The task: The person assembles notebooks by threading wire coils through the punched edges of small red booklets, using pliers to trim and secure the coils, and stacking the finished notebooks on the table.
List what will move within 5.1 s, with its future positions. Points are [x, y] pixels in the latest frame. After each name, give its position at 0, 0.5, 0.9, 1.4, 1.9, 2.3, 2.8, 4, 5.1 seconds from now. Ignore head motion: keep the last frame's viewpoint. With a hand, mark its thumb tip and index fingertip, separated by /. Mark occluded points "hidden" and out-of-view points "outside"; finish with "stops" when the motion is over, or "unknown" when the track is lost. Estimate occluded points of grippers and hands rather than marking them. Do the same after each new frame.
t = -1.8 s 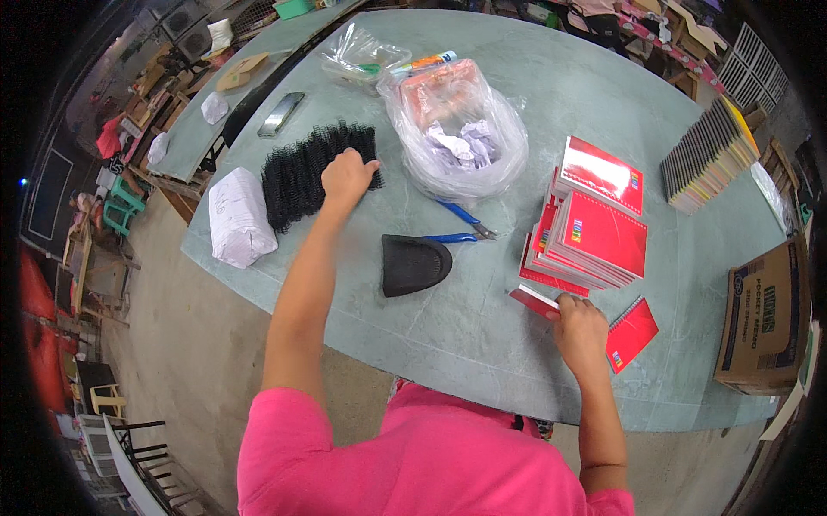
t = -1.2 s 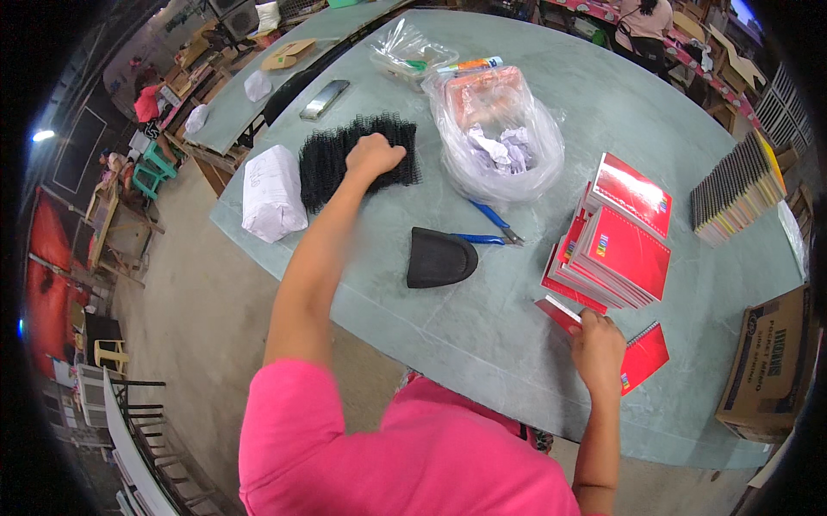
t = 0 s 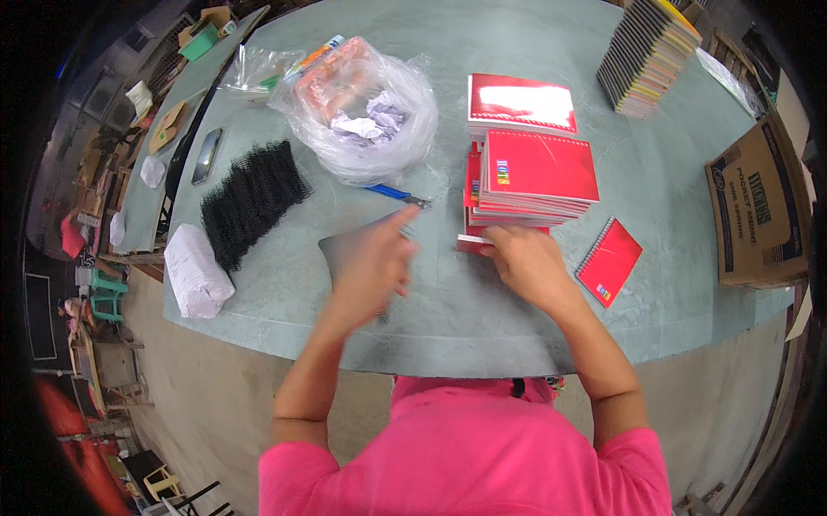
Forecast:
black rubber pad: [344, 254] [344, 254] [344, 254] [344, 254] [344, 254] [311, 222] [439, 254] [470, 282] [463, 337]
red pocket notebook: [498, 245] [508, 258] [506, 261] [503, 264] [487, 264] [491, 257] [494, 257] [487, 254] [480, 252]
black wire coil: hidden [444, 265] [446, 258] [435, 260] [428, 262] [403, 252] hidden [441, 247] [462, 249]
left hand: [402, 257]/[401, 215] [449, 270]/[448, 257] [451, 260]/[447, 247] [440, 272]/[435, 254] [410, 265]/[409, 241] [297, 218]/[282, 181] [428, 261]/[443, 231] [451, 258]/[462, 236] [486, 299]/[492, 277]
right hand: [486, 251]/[492, 243] [464, 257]/[477, 250] [463, 265]/[477, 257] [457, 271]/[460, 253] [481, 268]/[483, 253] [503, 266]/[500, 253] [502, 261]/[499, 247] [491, 263]/[487, 250] [494, 258]/[485, 241]

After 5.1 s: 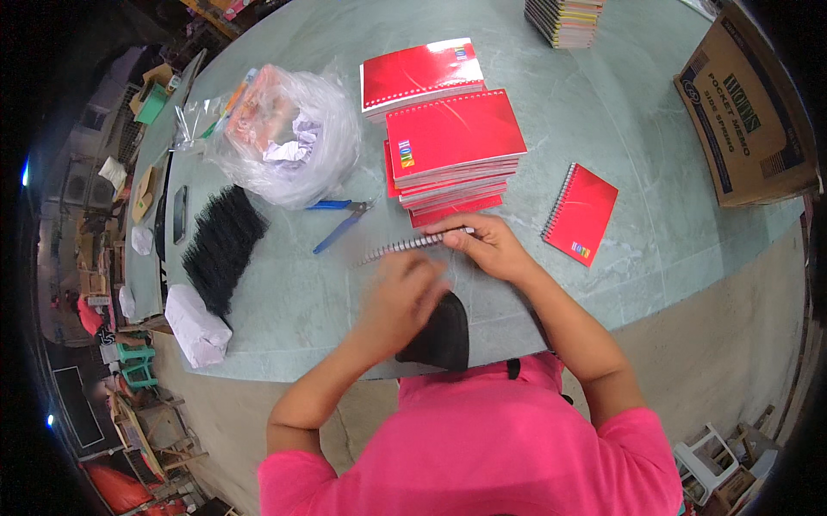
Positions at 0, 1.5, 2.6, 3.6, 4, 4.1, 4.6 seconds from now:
blue-handled cutting pliers: [342, 215] [342, 215] [331, 257] [367, 277] stops
left hand: [444, 291]/[443, 266] [459, 255]/[467, 237] [337, 267]/[330, 247] [374, 288]/[378, 275] [373, 290]/[381, 282] [373, 290]/[382, 284] [376, 289]/[368, 283]
right hand: [444, 245]/[429, 229] [456, 254]/[441, 241] [392, 249]/[389, 233] [390, 253]/[365, 245] [388, 252]/[366, 247] [388, 252]/[366, 247] [389, 259]/[375, 244]

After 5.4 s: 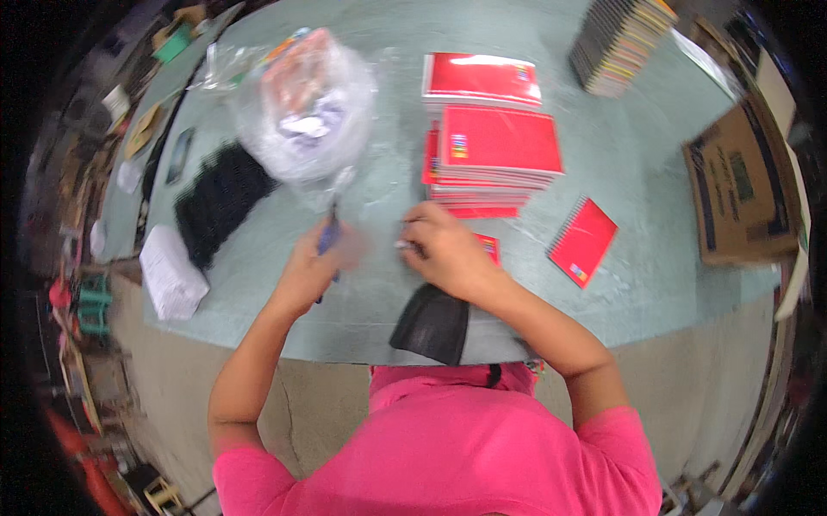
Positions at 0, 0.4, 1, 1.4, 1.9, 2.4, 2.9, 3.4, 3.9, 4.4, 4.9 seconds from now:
blue-handled cutting pliers: [328, 240] [288, 125] [335, 195] [368, 237] [387, 195] stops
red pocket notebook: [455, 248] [546, 271] [588, 237] [602, 221] [618, 203] stops
red pocket notebook: [583, 241] [583, 241] [583, 241] [600, 224] hidden hidden hidden hidden hidden hidden hidden
red pocket notebook: [500, 141] [500, 141] [500, 141] [500, 141] [502, 139] [493, 209] [476, 227] [464, 222] [450, 225] [469, 231] [469, 234]
black wire coil: [494, 248] [538, 254] [565, 227] [579, 216] [599, 193] stops
black wire coil: hidden hidden hidden hidden hidden hidden hidden hidden [297, 235] [397, 236] [408, 235]
left hand: [361, 253]/[365, 250] [325, 124]/[312, 121] [352, 192]/[344, 167] [378, 237]/[368, 212] [397, 195]/[388, 181] [457, 240]/[455, 222] [247, 193]/[244, 201] [192, 208]/[194, 224] [260, 206]/[263, 188] [407, 244]/[406, 231] [411, 237]/[403, 223]
right hand: [404, 256]/[405, 241] [568, 280]/[576, 262] [580, 258]/[588, 236] [586, 263]/[592, 234] [515, 171]/[500, 142] [529, 224]/[545, 185] [476, 238]/[473, 226] [463, 227]/[462, 212] [428, 233]/[434, 215] [421, 236]/[437, 230] [430, 239]/[434, 230]

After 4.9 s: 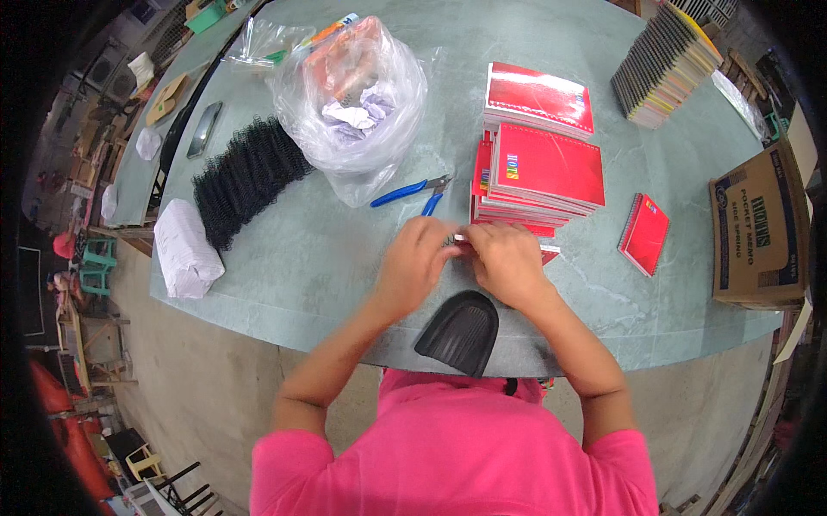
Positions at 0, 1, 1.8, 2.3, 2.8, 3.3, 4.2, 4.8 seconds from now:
blue-handled cutting pliers: [421, 195] [421, 195] [421, 195] [421, 195] [421, 195] [421, 195] [421, 195] [425, 221]
black rubber pad: [460, 334] [472, 333] [450, 260] [463, 273] [481, 277] [505, 274] [478, 304] [478, 304]
red pocket notebook: [507, 249] [493, 254] [494, 245] [492, 246] [491, 254] [481, 252] [481, 250] [506, 251]
black wire coil: [446, 243] [420, 245] [428, 231] [445, 234] [451, 234] [458, 237] [470, 242] [501, 247]
left hand: [449, 245]/[441, 230] [465, 310]/[467, 275] [435, 241]/[450, 215] [450, 250]/[464, 228] [463, 250]/[480, 226] [496, 262]/[509, 239] [523, 269]/[533, 251] [471, 209]/[464, 188]
right hand: [467, 249]/[471, 240] [519, 259]/[516, 247] [513, 250]/[511, 238] [510, 251]/[507, 240] [502, 262]/[500, 242] [502, 262]/[492, 244] [505, 264]/[495, 256] [528, 264]/[527, 247]

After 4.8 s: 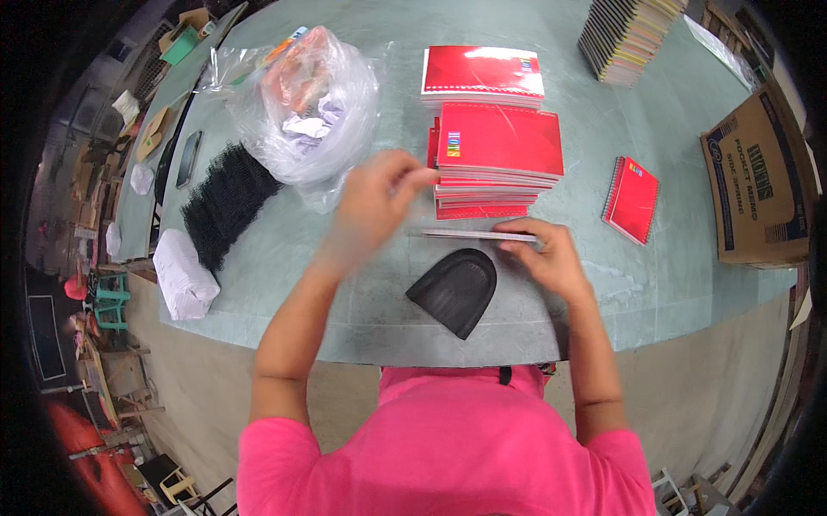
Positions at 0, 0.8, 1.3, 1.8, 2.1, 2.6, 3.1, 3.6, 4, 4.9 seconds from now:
blue-handled cutting pliers: [389, 218] [397, 254] [390, 260] [401, 262] [396, 278] [387, 271] [287, 132] [324, 191] [356, 231] [360, 225]
red pocket notebook: [479, 236] [462, 228] [465, 234] [466, 231] [466, 230] [477, 234] [510, 244] [640, 201] [626, 195] [628, 197]
black wire coil: [468, 233] [435, 220] [436, 228] [438, 228] [440, 227] [451, 229] [505, 242] [577, 205] [611, 187] [610, 184]
left hand: [428, 200]/[421, 179] [402, 273]/[407, 257] [401, 277]/[399, 264] [411, 274]/[417, 264] [407, 271]/[425, 270] [396, 275]/[393, 268] [315, 124]/[314, 128] [343, 187]/[332, 170] [365, 233]/[353, 207] [377, 231]/[365, 214]
right hand: [499, 248]/[495, 229] [425, 230]/[408, 210] [422, 235]/[426, 220] [426, 235]/[430, 222] [430, 235]/[431, 220] [437, 237]/[439, 226] [526, 258]/[525, 238] [634, 165]/[640, 161] [618, 167]/[624, 156] [506, 197]/[479, 158]

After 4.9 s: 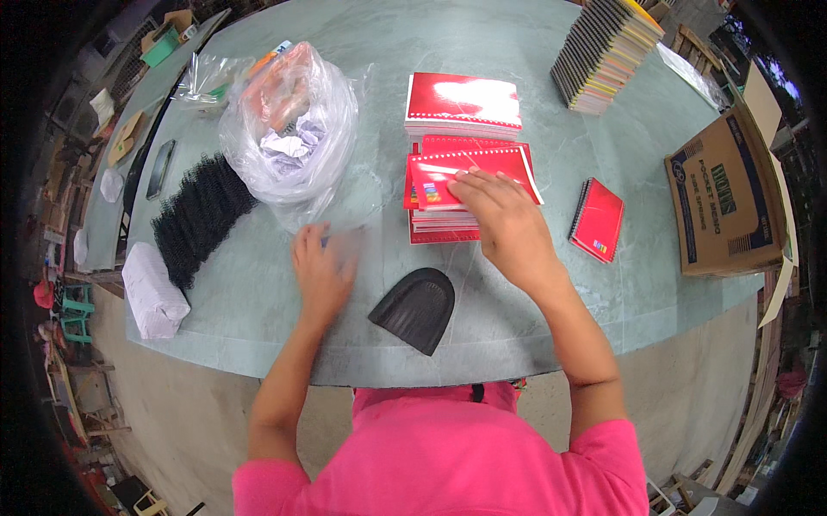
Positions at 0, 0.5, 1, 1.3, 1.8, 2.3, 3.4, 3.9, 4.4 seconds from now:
red pocket notebook: [474, 178] [455, 250] [440, 266] [436, 264] [436, 267] [434, 268] [431, 255] [440, 256] [440, 259]
left hand: [352, 253]/[341, 236] [427, 287]/[423, 263] [429, 277]/[425, 264] [393, 277]/[394, 256] [206, 220]/[206, 249] [196, 202]/[192, 212] [241, 205]/[253, 203] [365, 277]/[359, 256] [374, 300]/[364, 284]
right hand: [482, 223]/[459, 185] [485, 263]/[490, 232] [453, 270]/[458, 251] [429, 271]/[426, 259] [427, 271]/[426, 261] [426, 272]/[426, 263] [425, 257]/[420, 244] [420, 260]/[416, 251] [420, 264]/[416, 255]

